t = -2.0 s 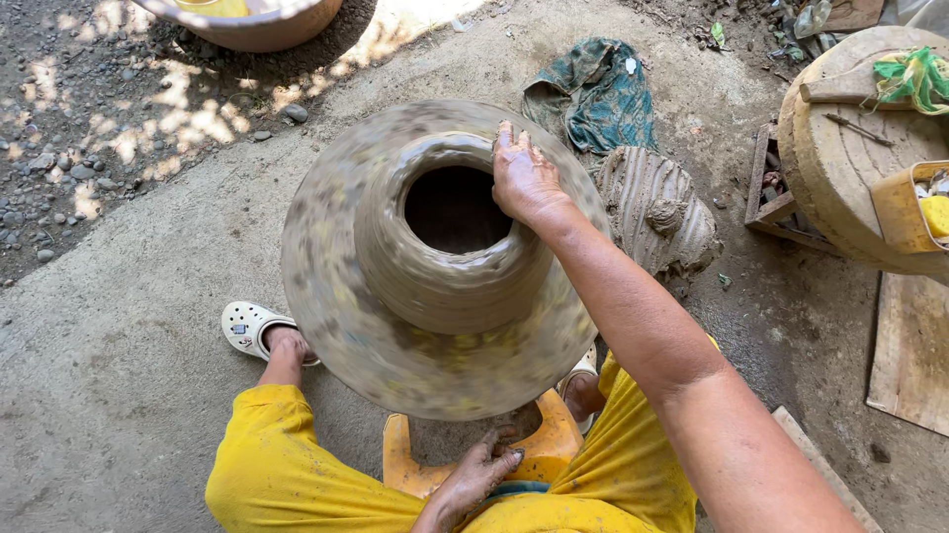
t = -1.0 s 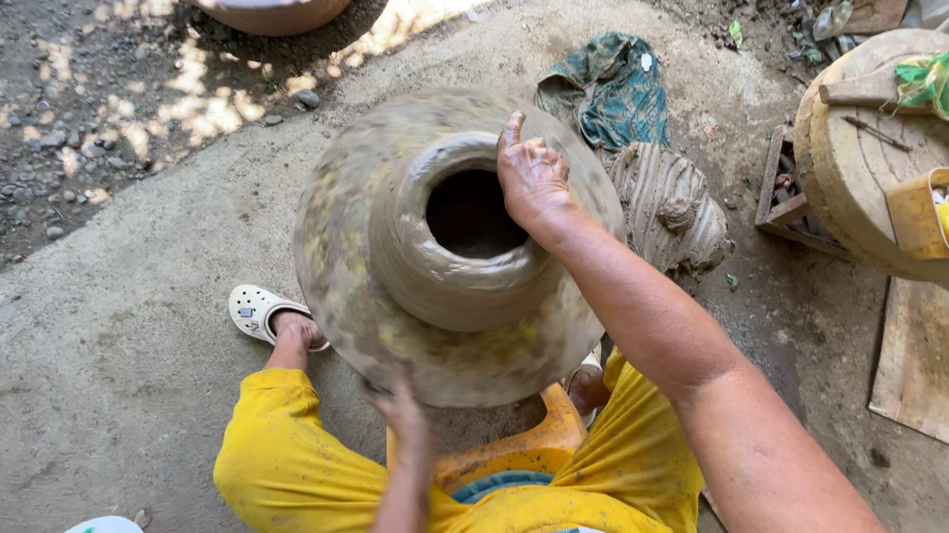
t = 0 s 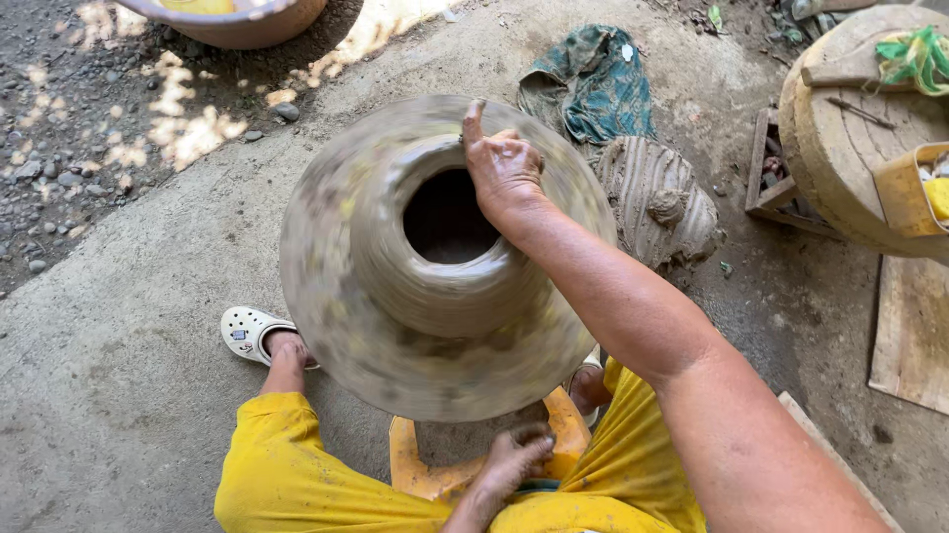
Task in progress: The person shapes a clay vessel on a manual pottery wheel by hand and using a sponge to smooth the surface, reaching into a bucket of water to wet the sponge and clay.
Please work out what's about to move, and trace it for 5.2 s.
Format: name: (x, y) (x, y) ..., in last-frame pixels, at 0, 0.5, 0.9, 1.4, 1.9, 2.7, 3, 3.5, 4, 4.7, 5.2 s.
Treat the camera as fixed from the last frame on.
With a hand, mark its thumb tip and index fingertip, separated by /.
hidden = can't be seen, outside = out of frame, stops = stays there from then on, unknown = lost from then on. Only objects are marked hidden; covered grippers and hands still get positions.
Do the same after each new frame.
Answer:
round pottery wheel: (448, 361) (449, 359) (445, 348) (438, 350) (449, 356) (434, 349) (432, 346) (433, 347) (581, 290) stops
wet clay vessel: (449, 235) (455, 237) (455, 231) (448, 225) (456, 235) (451, 222) (443, 221) (445, 222) (469, 214) stops
rectangular brown scraper: hidden hidden hidden hidden hidden hidden hidden hidden hidden (789, 371) (907, 398)
left hand: (546, 438)/(543, 427) (542, 435)/(536, 423) (479, 433)/(477, 428) (319, 327)/(304, 317) (543, 435)/(536, 422) (260, 256)/(234, 267) (420, 388)/(426, 389) (525, 428)/(517, 411) (523, 425)/(515, 405) (514, 435)/(499, 416) (510, 436)/(497, 411)
right hand: (494, 156)/(480, 95) (498, 162)/(482, 100) (501, 165)/(481, 95) (500, 163)/(482, 92) (497, 164)/(480, 93) (503, 166)/(480, 84) (507, 166)/(483, 87) (500, 179)/(499, 90) (633, 145)/(661, 104) (671, 395)/(670, 387) (658, 426)/(690, 410)

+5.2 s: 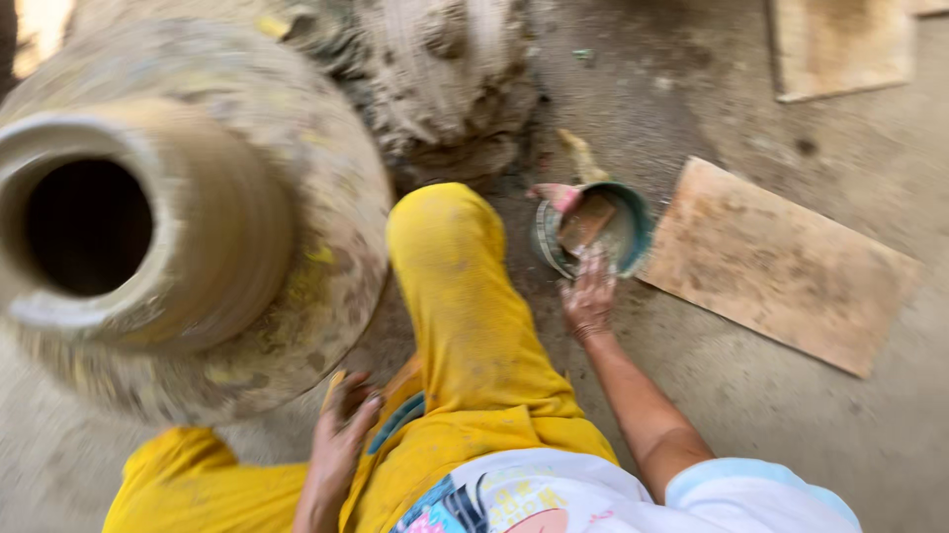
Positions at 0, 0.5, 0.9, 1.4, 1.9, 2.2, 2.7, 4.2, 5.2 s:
pink smoothing cloth strip: (558, 195) (558, 195) (532, 177) (613, 219) (583, 235) (577, 249) hidden (692, 249) (674, 199)
left hand: (375, 400)/(366, 375) (358, 401)/(352, 380) (358, 407)/(348, 382) (367, 402)/(359, 379) (361, 411)/(352, 387) (368, 412)/(357, 387) (372, 411)/(361, 386) (660, 239)/(692, 205) outside
right hand: (564, 281)/(586, 249) (606, 218)/(613, 203) (532, 179)/(528, 174) (617, 209)/(618, 201) (571, 227)/(568, 225) (573, 217)/(569, 222) (582, 229)/(576, 230) (651, 226)/(702, 214) (662, 239)/(669, 208)

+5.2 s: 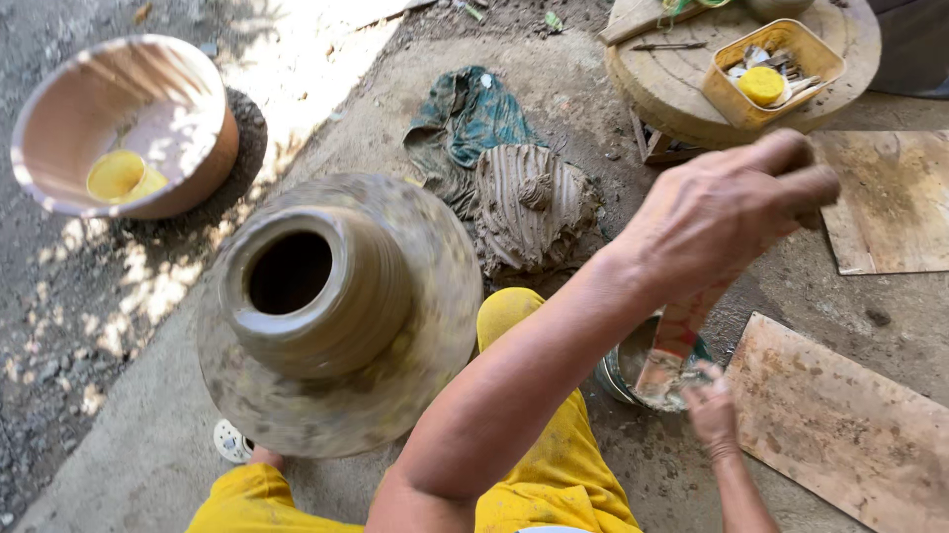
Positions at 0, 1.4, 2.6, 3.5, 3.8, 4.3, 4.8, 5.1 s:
round pottery wheel: (356, 400) (376, 388) (385, 397) (390, 404) (379, 404) (384, 405) (394, 405) (384, 409)
wet clay vessel: (314, 290) (314, 290) (299, 287) (303, 289) (295, 287) (295, 285) (300, 285) (302, 288)
pink smoothing cloth strip: (684, 323) hidden (295, 187) (293, 191) (289, 185) (293, 185) (300, 188) (301, 189)
left hand: (800, 209)/(812, 203) (299, 427)/(270, 450) (252, 398)/(212, 418) (306, 416)/(276, 435) (299, 425)/(270, 442) (255, 406)/(254, 421) (464, 427)/(466, 416) (455, 428)/(458, 418)

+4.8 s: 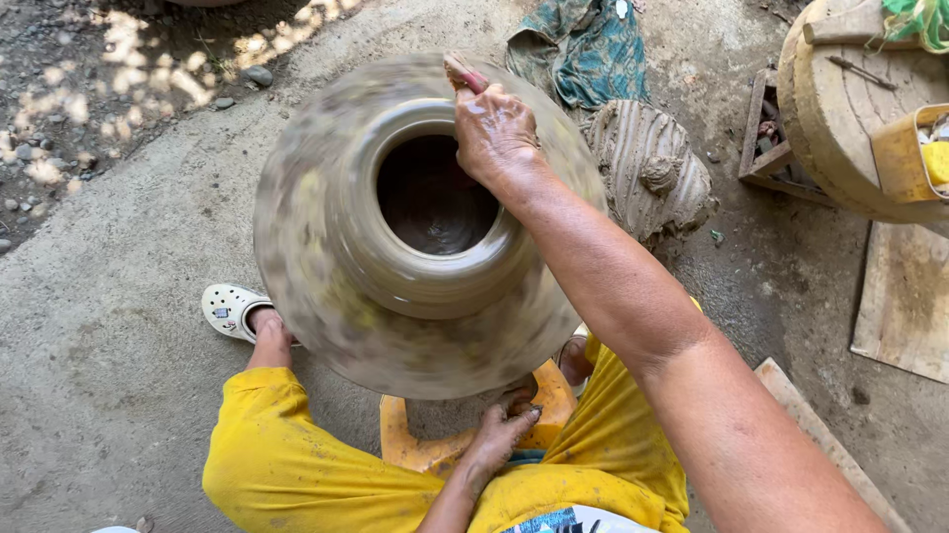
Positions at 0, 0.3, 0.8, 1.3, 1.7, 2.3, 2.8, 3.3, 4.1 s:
left hand: (536, 411)/(529, 394) (532, 412)/(524, 395) (304, 305)/(305, 290) (474, 389)/(477, 394) (475, 419)/(478, 400) (367, 359)/(352, 358) (445, 397)/(450, 378) (283, 284)/(254, 289) (412, 377)/(417, 355)
right hand: (476, 139)/(476, 103) (475, 141)/(479, 107) (472, 138)/(477, 99) (469, 135)/(477, 97) (474, 138)/(483, 104) (480, 132)/(481, 104) (480, 131)/(481, 97) (486, 124)/(487, 94) (488, 120)/(489, 100)

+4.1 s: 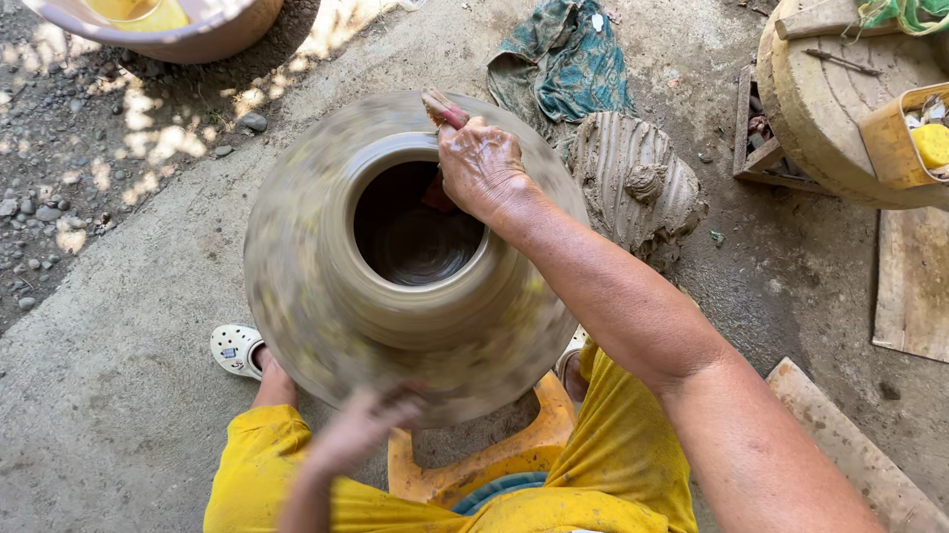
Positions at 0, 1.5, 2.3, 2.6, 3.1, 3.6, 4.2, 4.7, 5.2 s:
wet clay vessel: (420, 241) (415, 239) (413, 235) (413, 230) (410, 234) (413, 231) (410, 224) stops
pink smoothing cloth strip: (451, 114) (447, 116) (451, 113) (453, 108) (445, 112) (450, 107) (450, 103) (458, 94) (449, 101)
left hand: (409, 409)/(415, 386) (516, 454)/(508, 436) (336, 347)/(334, 323) (272, 319)/(254, 338) (532, 444)/(526, 429) (344, 359)/(346, 346) (521, 434)/(514, 418) stops
right hand: (460, 157)/(460, 137) (460, 155)/(459, 132) (463, 154)/(461, 126) (465, 151)/(463, 126) (459, 152)/(455, 123) (462, 148)/(458, 118) (461, 145)/(455, 112) (427, 176)/(455, 113) (456, 154)/(462, 131)

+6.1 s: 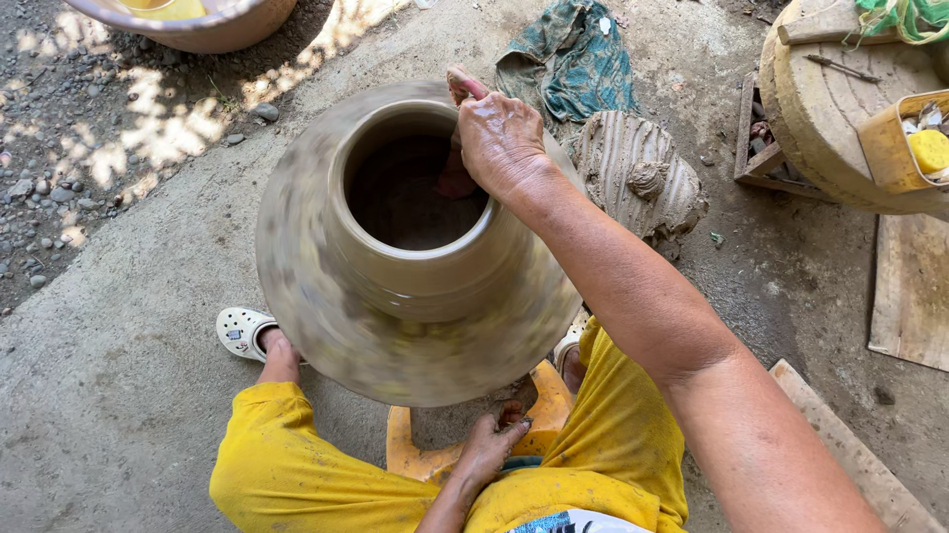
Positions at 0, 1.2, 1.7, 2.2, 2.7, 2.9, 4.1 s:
wet clay vessel: (421, 209) (422, 205) (422, 204) (400, 213) stops
pink smoothing cloth strip: (469, 92) (464, 154) (467, 176) (881, 263) (697, 323) (673, 343) hidden
rectangular brown scraper: hidden hidden hidden (850, 420) (719, 382) (698, 376) (559, 209)
left hand: (527, 422)/(518, 408) (529, 423)/(520, 406) (529, 421)/(520, 401) (492, 429)/(489, 407) (494, 430)/(484, 410) (491, 431)/(484, 410) (524, 422)/(528, 399)
right hand: (480, 137)/(479, 130) (482, 145)/(486, 130) (486, 101)/(499, 66) outside (689, 366)/(695, 365) (687, 371)/(686, 365) (551, 215)/(556, 190)

